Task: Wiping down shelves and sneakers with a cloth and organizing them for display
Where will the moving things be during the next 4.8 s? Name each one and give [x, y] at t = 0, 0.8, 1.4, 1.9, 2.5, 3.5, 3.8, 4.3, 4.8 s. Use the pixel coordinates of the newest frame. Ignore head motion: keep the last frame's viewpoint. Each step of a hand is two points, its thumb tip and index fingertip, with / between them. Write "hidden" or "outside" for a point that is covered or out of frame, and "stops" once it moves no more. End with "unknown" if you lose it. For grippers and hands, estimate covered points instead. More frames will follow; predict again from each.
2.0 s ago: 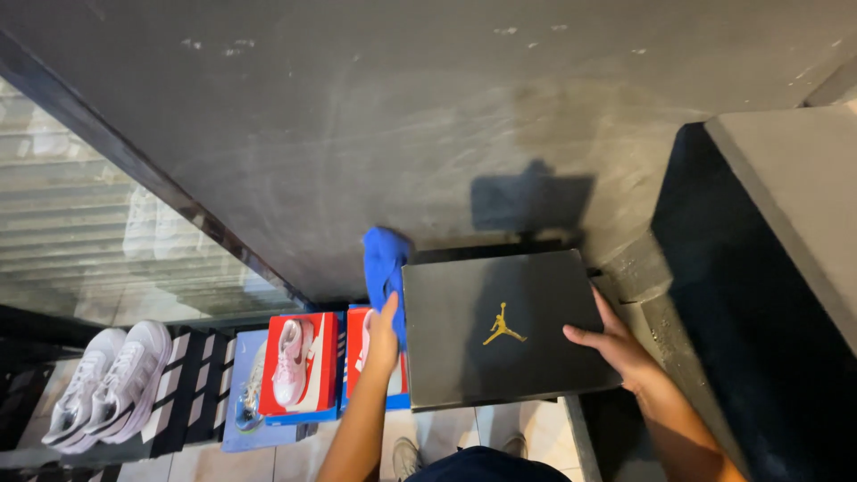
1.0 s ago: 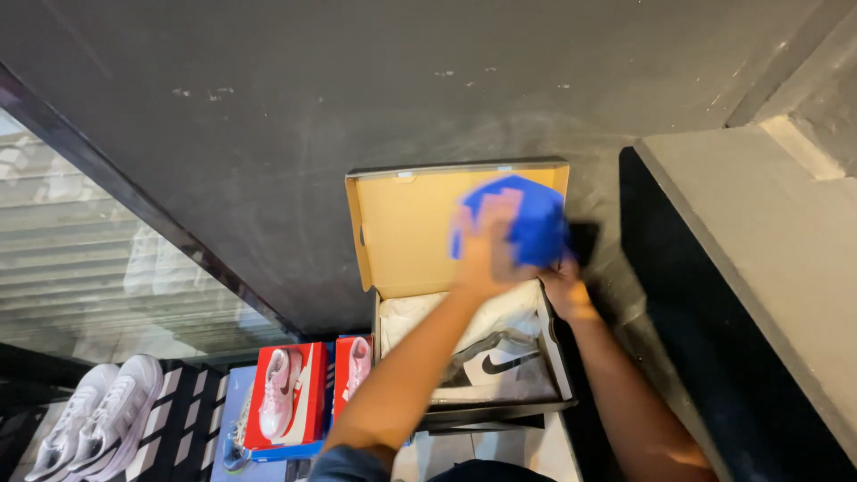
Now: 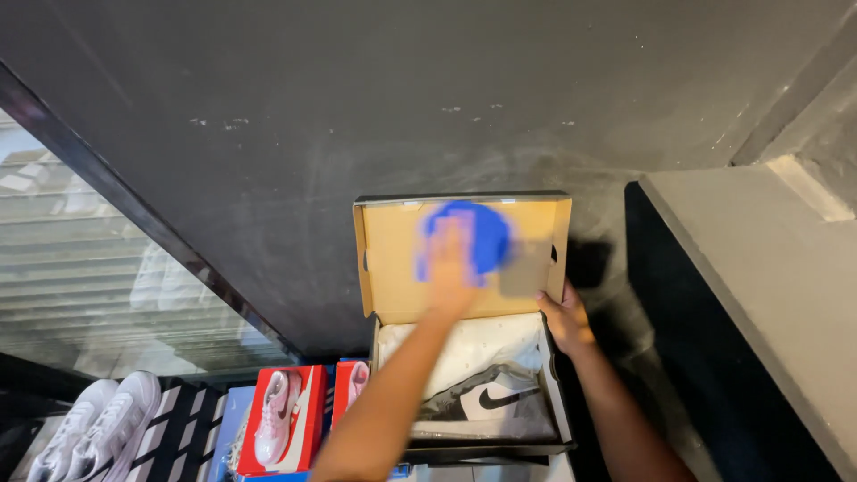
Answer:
black Jordan shoebox: [469, 332] [469, 329] [464, 323] [460, 354] [447, 394] [441, 459] [407, 440] [351, 381] [357, 365]
blue cloth: [471, 241] [535, 251] [517, 241] [325, 368] [349, 440] [325, 438] [322, 408] [303, 391] [306, 403]
grey, black and white sneaker: [482, 402] [482, 402] [482, 402] [482, 402] [482, 402] [482, 402] [481, 413] [471, 418] [489, 430]
left hand: [488, 271]/[472, 232] [535, 279]/[534, 249] [504, 271]/[515, 244] [333, 367]/[337, 360] [362, 411]/[378, 391] [316, 413]/[352, 356] [319, 374]/[355, 332] [286, 366]/[343, 313] [296, 365]/[359, 320]
right hand: [533, 291]/[539, 274] [538, 283]/[544, 270] [532, 283]/[541, 268] [559, 314]/[561, 276] [543, 402]/[556, 375] [586, 418]/[577, 403] [486, 421]/[509, 379] [490, 424]/[489, 373] [500, 444]/[517, 376]

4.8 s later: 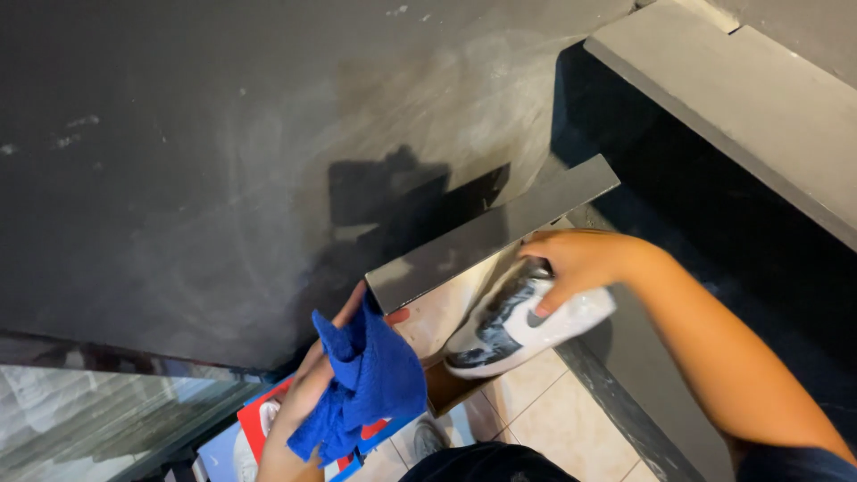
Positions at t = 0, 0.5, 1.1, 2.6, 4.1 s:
black Jordan shoebox: [469, 281] [453, 304] stops
blue cloth: [364, 384] [343, 453] [486, 367] [471, 311] [498, 274]
grey, black and white sneaker: [522, 319] [602, 348] [464, 293] [467, 258] [438, 285]
left hand: [344, 348]/[361, 282] [332, 450]/[372, 401] [478, 366]/[446, 303] [478, 325]/[431, 308] [418, 302]/[434, 271]
right hand: [543, 320]/[520, 264] [680, 383]/[660, 265] [573, 373]/[559, 300] [484, 350]/[456, 313] [499, 334]/[497, 280]

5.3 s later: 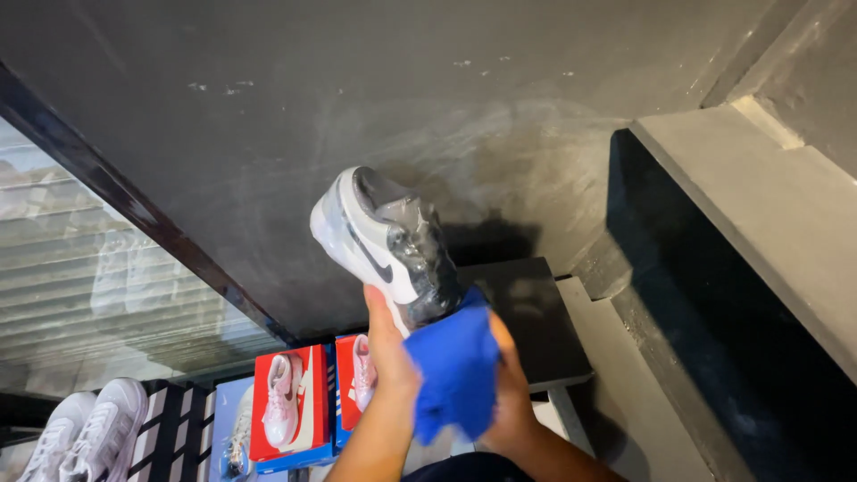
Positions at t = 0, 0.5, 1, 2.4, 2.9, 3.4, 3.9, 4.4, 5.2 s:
black Jordan shoebox: [509, 315] [509, 315] [509, 315] [509, 315] [509, 315] [509, 315] [509, 315] [507, 376] [823, 475]
blue cloth: [455, 368] [528, 276] [495, 240] [585, 297] [553, 274] [559, 399] [606, 398] [618, 436] outside
grey, black and white sneaker: [395, 268] [497, 330] [495, 329] [513, 307] [469, 295] [469, 280] [480, 309] [497, 338] [497, 338]
left hand: [372, 290]/[432, 278] [467, 336]/[459, 287] [447, 341]/[440, 294] [468, 313]/[456, 266] [441, 304]/[432, 267] [466, 303]/[435, 248] [464, 318]/[447, 269] [385, 351]/[380, 327] [465, 235]/[469, 214]
right hand: [461, 386]/[468, 333] [538, 313]/[554, 210] [543, 292]/[519, 215] [550, 309]/[544, 289] [513, 322]/[514, 307] [580, 370]/[562, 359] [623, 411]/[582, 405] [616, 453]/[549, 444] outside

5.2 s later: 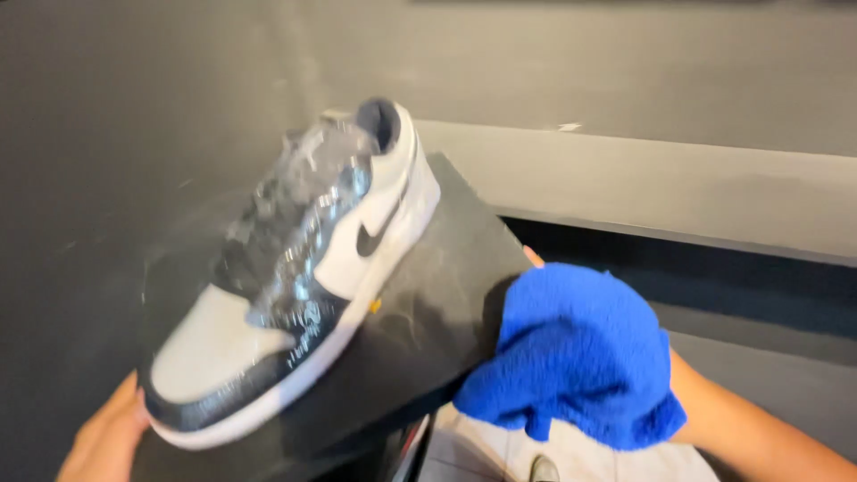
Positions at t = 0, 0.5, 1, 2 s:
left hand: [151, 405]/[147, 382] [581, 212]/[581, 206] outside outside

